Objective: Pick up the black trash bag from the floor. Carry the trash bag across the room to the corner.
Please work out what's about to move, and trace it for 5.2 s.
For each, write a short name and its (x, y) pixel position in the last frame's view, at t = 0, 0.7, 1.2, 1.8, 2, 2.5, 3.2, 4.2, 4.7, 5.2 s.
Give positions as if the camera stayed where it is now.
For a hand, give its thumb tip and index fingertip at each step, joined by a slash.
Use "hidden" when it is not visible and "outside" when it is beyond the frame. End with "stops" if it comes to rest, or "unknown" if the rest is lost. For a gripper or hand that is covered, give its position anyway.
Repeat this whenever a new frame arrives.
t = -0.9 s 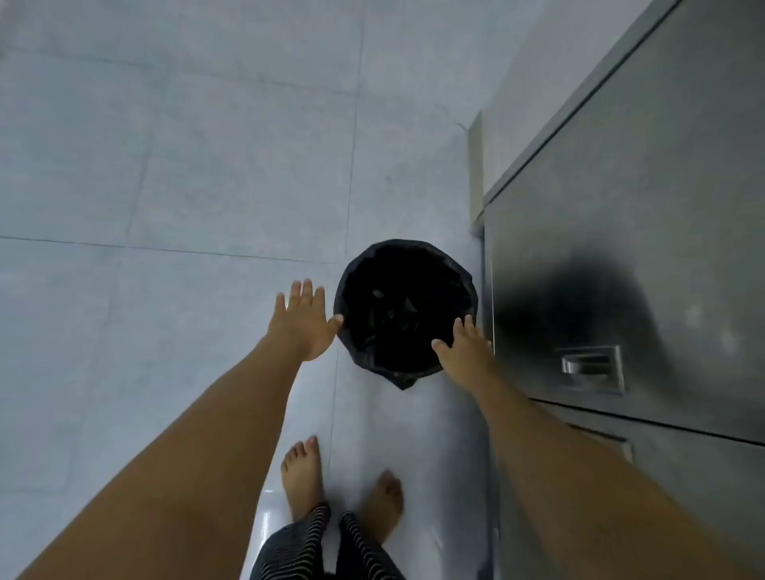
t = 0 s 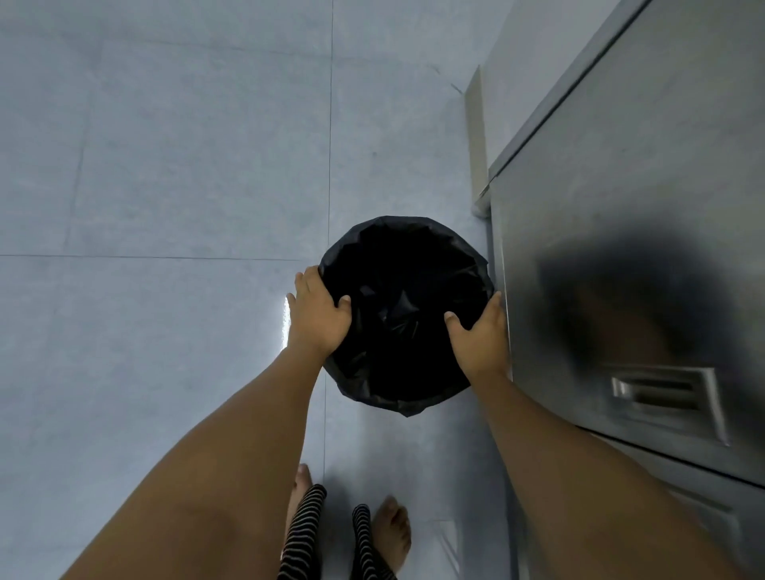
bin lined with black trash bag: (406, 313) (558, 156) hidden hidden outside outside outside outside outside outside
left hand: (344, 297)/(319, 274) outside unknown
right hand: (450, 310)/(501, 292) outside unknown

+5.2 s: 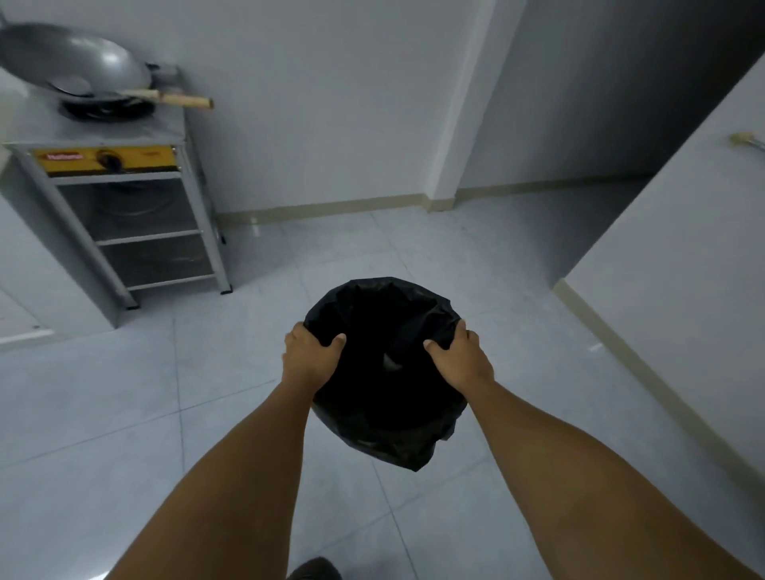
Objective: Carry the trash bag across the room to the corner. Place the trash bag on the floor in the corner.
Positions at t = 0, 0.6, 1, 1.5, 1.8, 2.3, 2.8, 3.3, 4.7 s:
bin lined with black trash bag: (385, 368) (323, 281) (306, 232) (299, 195) (288, 180) (273, 190) (273, 230) (273, 240) (265, 215)
left hand: (344, 332)/(308, 329) (286, 251)/(257, 258) (273, 203)/(246, 211) (271, 176)/(248, 188) (261, 164)/(241, 175) (250, 178)/(233, 190) (253, 221)/(238, 231) (253, 233)/(238, 240) (246, 213)/(232, 212)
right hand: (428, 338)/(463, 318) (352, 250)/(379, 237) (331, 207)/(353, 197) (317, 174)/(334, 166) (304, 160)/(320, 155) (288, 174)/(302, 168) (286, 217)/(297, 210) (286, 229)/(297, 221) (282, 209)/(289, 203)

